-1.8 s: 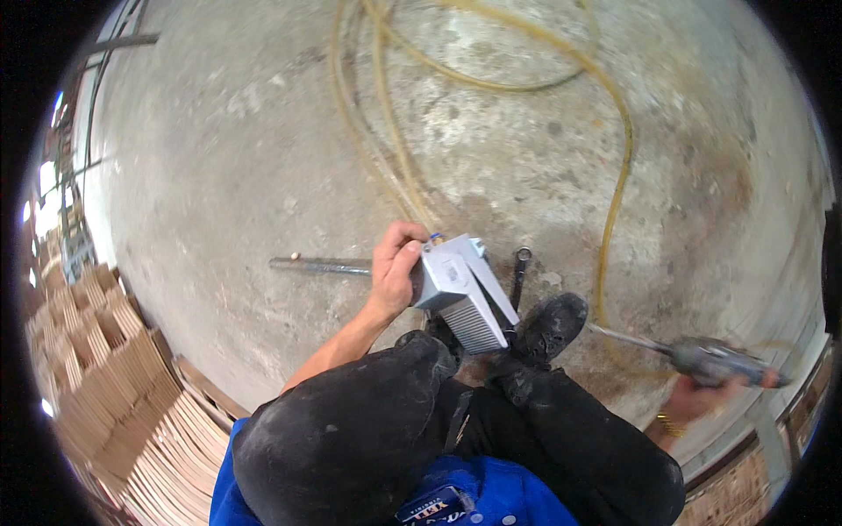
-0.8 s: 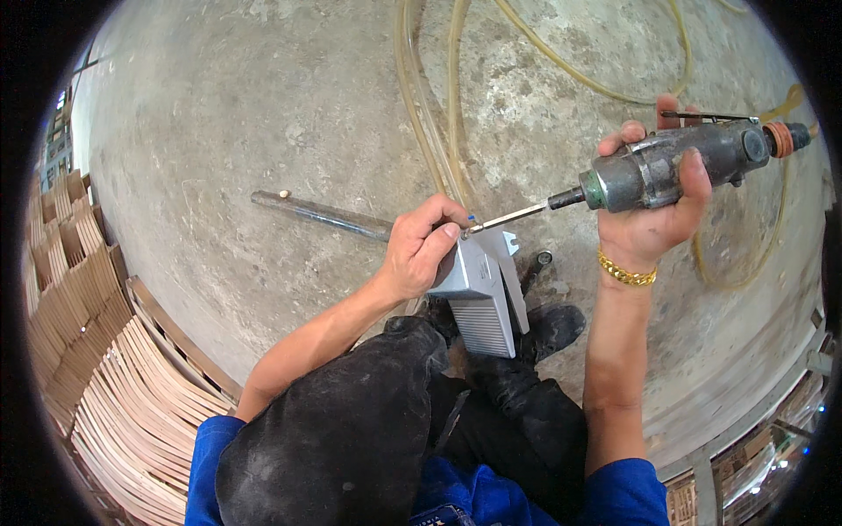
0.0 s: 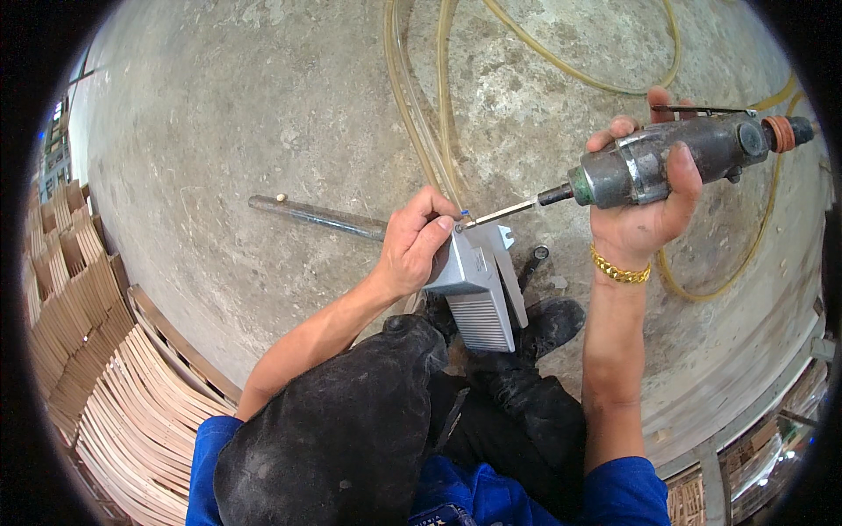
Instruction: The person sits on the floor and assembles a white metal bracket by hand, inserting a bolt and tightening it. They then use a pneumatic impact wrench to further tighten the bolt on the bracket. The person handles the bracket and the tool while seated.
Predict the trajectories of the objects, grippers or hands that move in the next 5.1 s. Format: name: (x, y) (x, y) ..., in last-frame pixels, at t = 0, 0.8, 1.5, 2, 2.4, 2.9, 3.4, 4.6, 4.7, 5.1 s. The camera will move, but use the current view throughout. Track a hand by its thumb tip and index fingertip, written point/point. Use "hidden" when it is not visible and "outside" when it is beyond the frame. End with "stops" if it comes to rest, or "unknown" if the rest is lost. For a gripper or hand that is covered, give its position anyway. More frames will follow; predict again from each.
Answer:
silver-white metal foot pedal (bracket): (476, 283) (481, 282) (482, 277) (481, 278) (483, 280) (477, 277) (478, 278) (479, 281) (481, 280) (530, 279)
gray pneumatic impact driver: (664, 160) (652, 140) (657, 150) (660, 156) (656, 150) (656, 157) (643, 139) (637, 133) (638, 132) (739, 203)
yellow air hose with orange coupler: (710, 295) (708, 293) (699, 289) (697, 290) (699, 293) (696, 297) (696, 288) (697, 290) (698, 291) (714, 136)
left hand: (442, 219)/(449, 220) (444, 219)/(450, 221) (444, 217)/(452, 219) (443, 216)/(451, 219) (445, 215)/(452, 218) (443, 184)/(441, 221) (453, 184)/(441, 225) (451, 185)/(443, 224) (452, 185)/(443, 223) (478, 248)/(466, 202)
right hand: (686, 156)/(676, 103) (674, 131)/(662, 80) (667, 129)/(668, 84) (673, 141)/(674, 93) (668, 132)/(672, 94) (664, 139)/(671, 98) (652, 123)/(655, 74) (637, 116)/(643, 77) (644, 115)/(649, 79) (750, 195)/(750, 180)

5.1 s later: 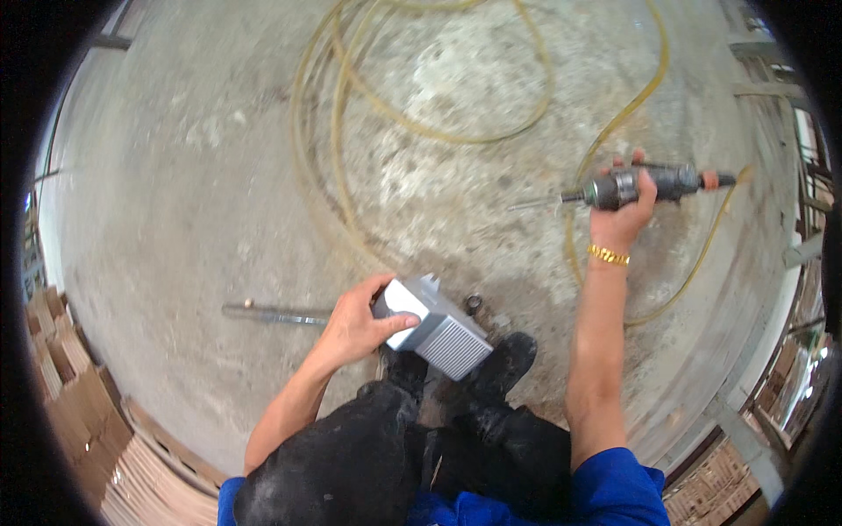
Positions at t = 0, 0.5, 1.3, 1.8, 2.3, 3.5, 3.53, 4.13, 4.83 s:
silver-white metal foot pedal (bracket): (432, 325) (469, 182) (357, 203) (263, 248) (411, 185) (232, 255) stops
gray pneumatic impact driver: (638, 185) (640, 247) (616, 212) (606, 216) (604, 266) (604, 253) stops
yellow air hose with orange coupler: (599, 138) (637, 131) (629, 122) (644, 119) (653, 142) (658, 139) (677, 151) (728, 177) (724, 210)
clear hose with black fitting: (467, 139) (467, 139) (467, 139) (467, 139) (467, 139) outside outside (664, 276) (550, 129)
left hand: (413, 312)/(397, 277) (435, 185)/(416, 133) (307, 212)/(349, 173) (237, 235)/(266, 214) (359, 200)/(391, 151) outside outside (519, 277)/(553, 259) outside
right hand: (647, 173)/(648, 159) (615, 228)/(620, 216) (661, 210)/(667, 180) (641, 216)/(640, 199) (624, 294)/(627, 281) (638, 393)/(638, 381) (653, 386)/(653, 370) unknown

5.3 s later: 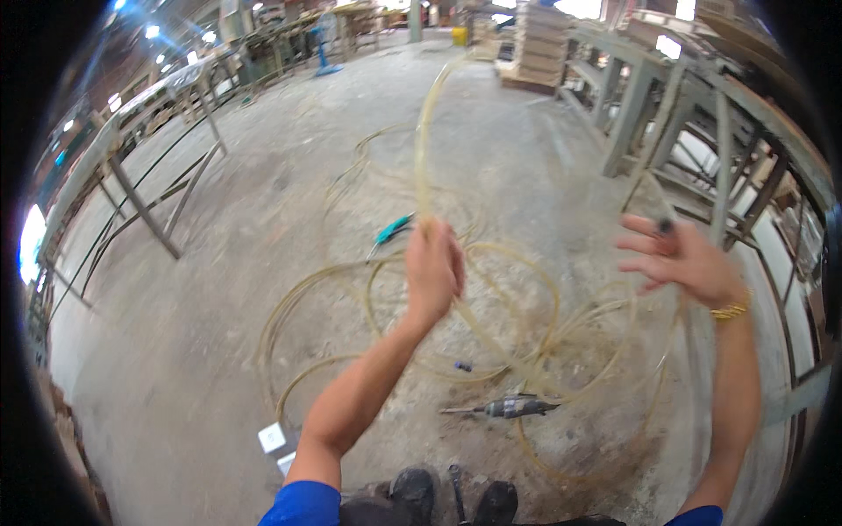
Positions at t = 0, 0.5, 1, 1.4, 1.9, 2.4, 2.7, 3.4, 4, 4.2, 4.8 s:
yellow air hose with orange coupler: (553, 296) (590, 341) (562, 287) (559, 296) (552, 287) (553, 284) (552, 284) (549, 283) (544, 274) (545, 274) (547, 260)
clear hose with black fitting: (460, 309) (523, 330) (494, 481) (489, 497) (485, 515) (494, 522) (494, 522) (495, 525) (496, 523) (498, 524) (494, 453)
left hand: (444, 222)/(449, 243) (494, 265)/(504, 260) (480, 348)/(487, 336) (469, 373)/(480, 360) (489, 432)/(473, 419) (481, 427)/(467, 415) (481, 424)/(470, 411) (481, 439)/(471, 425) (484, 433)/(473, 420) (491, 430)/(479, 417) (520, 384)/(508, 366)
right hand: (648, 267)/(628, 224) (503, 388)/(504, 374) (535, 393)/(533, 370) (553, 385)/(539, 366) (511, 431)/(509, 414) (506, 428)/(510, 417) (505, 426)/(506, 410) (500, 440)/(503, 427) (505, 438)/(508, 421) (508, 432)/(511, 416) (533, 382)/(534, 368)

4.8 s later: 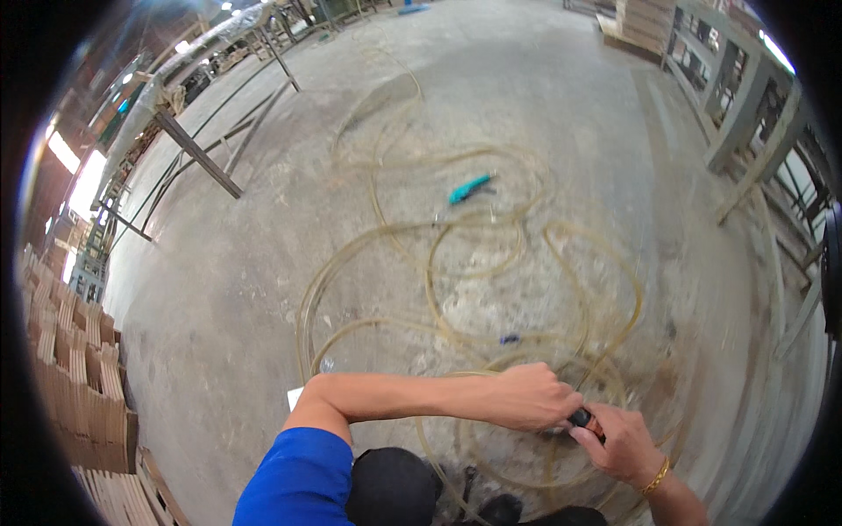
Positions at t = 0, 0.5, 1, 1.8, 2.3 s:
yellow air hose with orange coupler: (639, 289) (621, 292) (604, 291) (620, 319) (629, 347)
clear hose with black fitting: (507, 480) (549, 367) (479, 509) stops
long clear yellowish twin hoses: (345, 254) (345, 254) (355, 216) (472, 276) (583, 348)
left hand: (560, 423)/(555, 399) (403, 229)/(388, 222) (344, 219)/(342, 220) (495, 262)/(499, 235) (579, 378)/(584, 367)
right hand: (573, 432)/(581, 414) (645, 391)/(651, 388) (599, 394)/(607, 384) (616, 378)/(622, 369) (595, 383)/(605, 377)

